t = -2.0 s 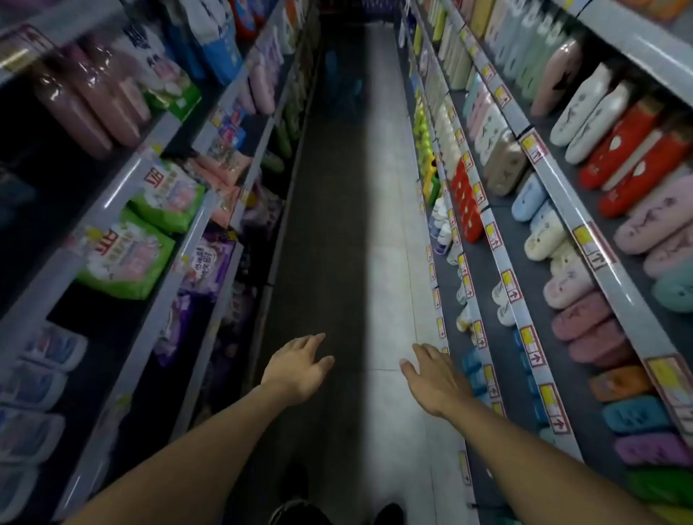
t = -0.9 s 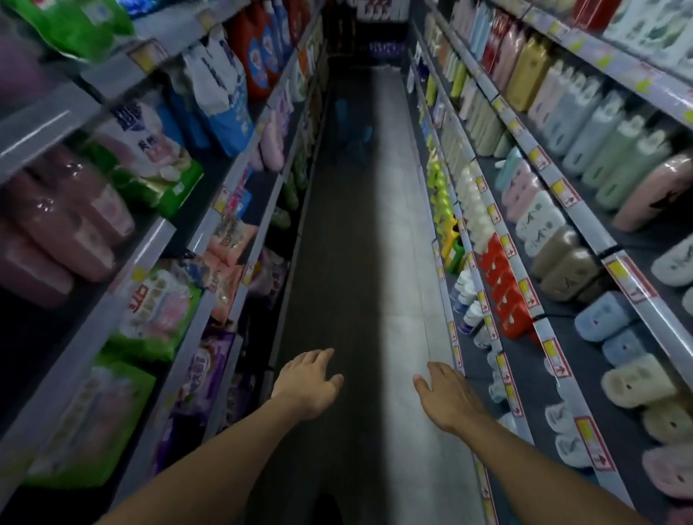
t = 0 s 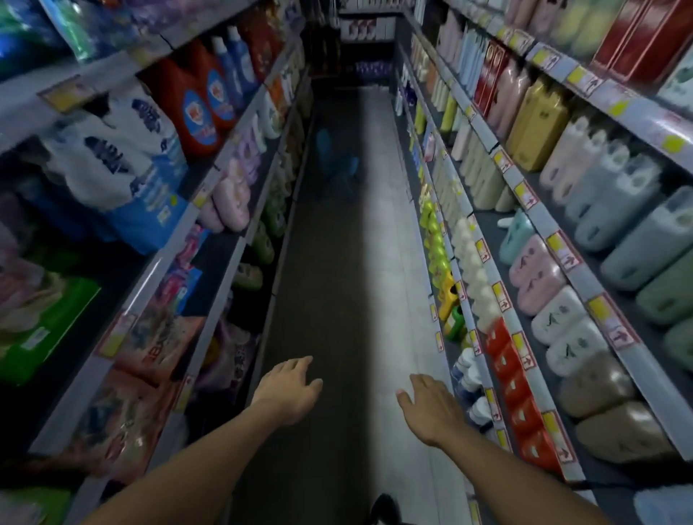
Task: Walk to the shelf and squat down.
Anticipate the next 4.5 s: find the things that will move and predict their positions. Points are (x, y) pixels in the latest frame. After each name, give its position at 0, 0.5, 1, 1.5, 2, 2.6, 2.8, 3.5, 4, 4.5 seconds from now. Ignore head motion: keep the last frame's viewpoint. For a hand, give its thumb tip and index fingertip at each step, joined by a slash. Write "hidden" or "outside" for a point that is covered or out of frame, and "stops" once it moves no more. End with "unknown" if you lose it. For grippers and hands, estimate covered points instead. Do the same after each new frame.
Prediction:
left hand: (320, 375)/(309, 351) (345, 290)/(333, 277) (322, 224)/(315, 219) (325, 189)/(321, 188) (354, 150)/(348, 150) (358, 125)/(352, 126) (353, 117)/(348, 119) (347, 98)/(343, 99) (368, 85)/(363, 89) (384, 80)/(379, 84)
right hand: (402, 388)/(413, 374) (409, 295)/(417, 291) (372, 229)/(382, 231) (362, 187)/(371, 191) (386, 153)/(392, 159) (388, 133)/(393, 139) (380, 123)/(386, 130) (372, 100)/(378, 108) (393, 89)/(397, 97) (404, 86)/(409, 95)

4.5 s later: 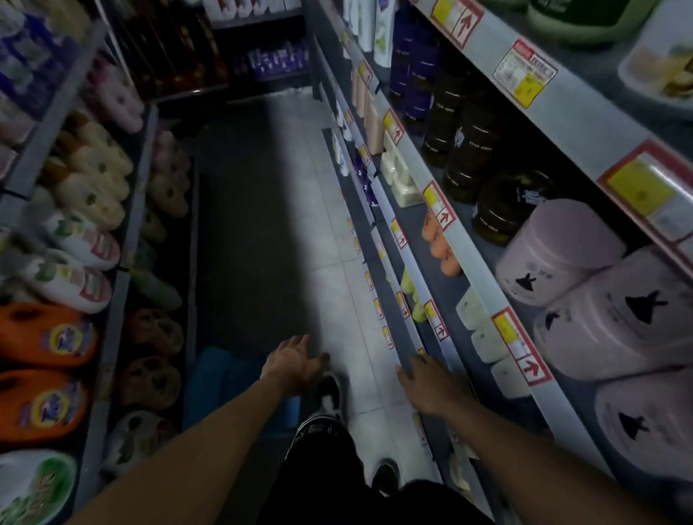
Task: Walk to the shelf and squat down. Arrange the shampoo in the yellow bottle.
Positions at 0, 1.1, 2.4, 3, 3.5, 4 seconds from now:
left hand: (327, 353)/(311, 335) (368, 252)/(374, 243) (396, 281)/(401, 276) (378, 282)/(387, 274) (384, 280)/(393, 268) (396, 290)/(406, 272)
right hand: (398, 366)/(413, 367) (399, 294)/(404, 313) (412, 325)/(417, 327) (389, 327)/(401, 330) (401, 320)/(417, 325) (407, 310)/(423, 315)

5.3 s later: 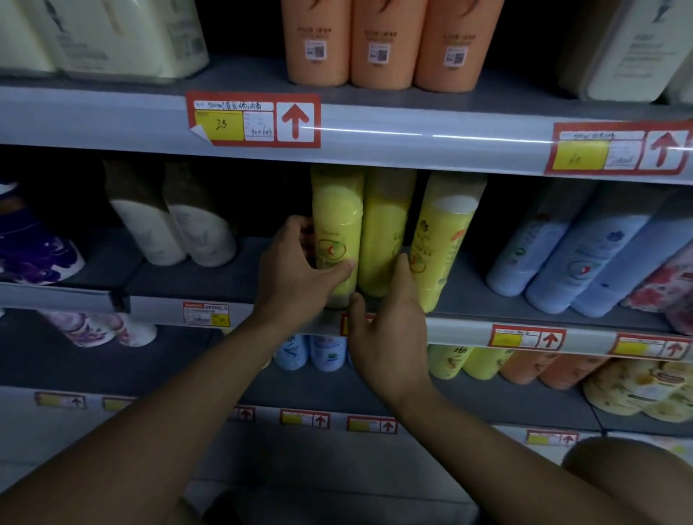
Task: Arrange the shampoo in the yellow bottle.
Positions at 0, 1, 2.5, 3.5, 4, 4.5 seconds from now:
yellow shampoo bottle: (337, 233) (308, 225) (270, 210) (284, 208) (290, 203) (292, 201)
yellow shampoo bottle: (383, 229) (364, 229) (307, 230) (328, 211) (329, 205) (331, 202)
left hand: (353, 262)/(325, 233) (324, 251)/(296, 223) (284, 237)/(260, 222) (296, 246)/(267, 221) (301, 237)/(274, 220) (305, 235)/(280, 223)
right hand: (358, 290)/(405, 248) (342, 271)/(378, 249) (287, 270)/(324, 239) (309, 250)/(343, 233) (309, 241)/(344, 235) (312, 236)/(345, 236)

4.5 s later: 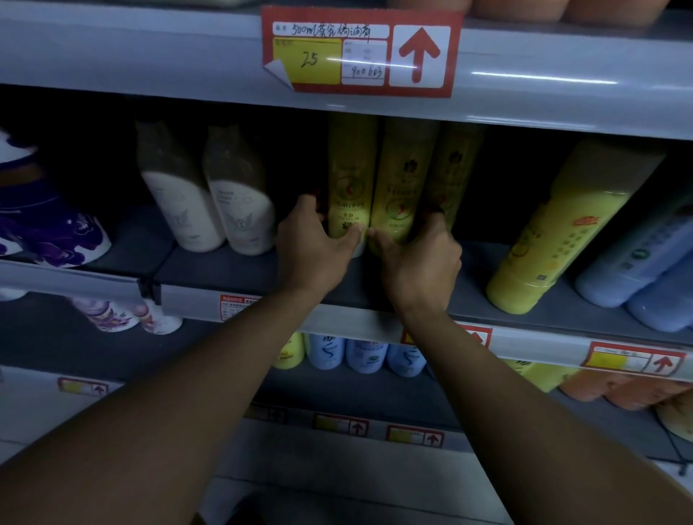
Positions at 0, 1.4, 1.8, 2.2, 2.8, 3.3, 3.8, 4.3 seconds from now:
yellow shampoo bottle: (450, 176) (450, 176) (450, 176) (450, 176) (450, 176) (457, 181) (457, 184) (463, 186)
left hand: (367, 223)/(334, 208) (350, 247)/(329, 217) (349, 245)/(324, 212) (355, 237)/(333, 212) (470, 245)/(449, 211) (476, 210)/(450, 215) (482, 213)/(470, 220) (472, 214)/(456, 213)
right hand: (373, 224)/(411, 227) (388, 245)/(406, 238) (403, 250)/(409, 248) (413, 254)/(424, 246) (547, 253)/(550, 257) (507, 271)/(581, 226) (519, 258)/(569, 242) (522, 257)/(566, 239)

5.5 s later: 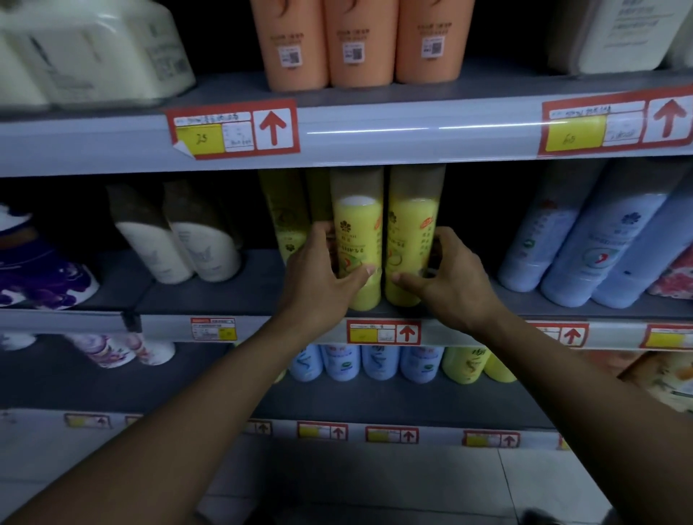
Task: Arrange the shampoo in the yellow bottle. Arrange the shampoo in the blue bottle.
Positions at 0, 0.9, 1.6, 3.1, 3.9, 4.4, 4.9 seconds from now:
yellow shampoo bottle: (412, 235) (336, 230) stops
yellow shampoo bottle: (357, 237) (289, 232) stops
left hand: (374, 263)/(344, 230) (300, 256)/(270, 228) (297, 254)/(270, 230) (336, 249)/(331, 230) (519, 250)/(506, 226) (566, 237)/(516, 233) (561, 235)/(515, 227)
right hand: (393, 276)/(417, 236) (321, 271)/(354, 238) (316, 262)/(350, 235) (368, 271)/(388, 238) (587, 245)/(625, 225) (583, 248)/(636, 237) (568, 243)/(631, 241)

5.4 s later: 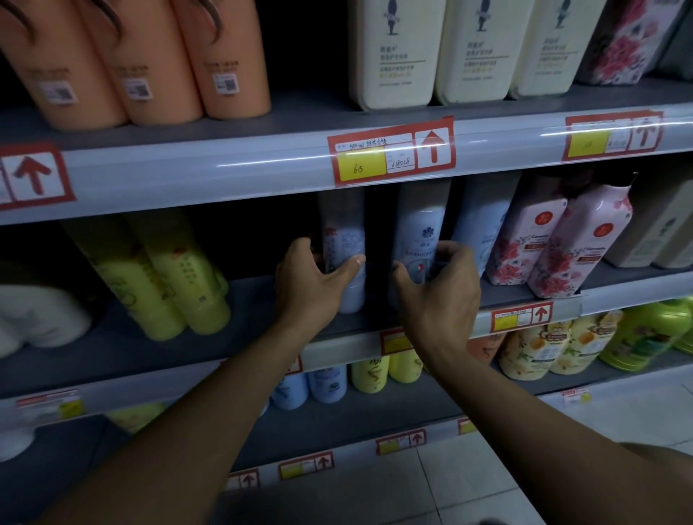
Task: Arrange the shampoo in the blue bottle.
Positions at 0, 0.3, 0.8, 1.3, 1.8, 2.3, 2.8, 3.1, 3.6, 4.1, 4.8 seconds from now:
blue shampoo bottle: (343, 249) (313, 252) (287, 252) (290, 243) (292, 240) stops
blue shampoo bottle: (418, 238) (389, 245) (360, 244) (343, 239) (336, 234) stops
left hand: (363, 257)/(330, 250) (330, 258)/(302, 253) (302, 255)/(273, 261) (304, 246)/(278, 277) (303, 249)/(283, 278) (304, 249)/(288, 274) (303, 254)/(279, 274) (309, 271)/(278, 260) (307, 268)/(285, 262) (395, 260)/(383, 242) (430, 241)/(413, 253)
right hand: (398, 259)/(431, 248) (371, 267)/(403, 245) (343, 265)/(373, 239) (329, 255)/(360, 253) (327, 246)/(356, 245) (328, 247)/(354, 245) (338, 264)/(357, 251) (339, 272)/(351, 256) (365, 279)/(375, 240) (443, 249)/(464, 236) (443, 252)/(483, 234)

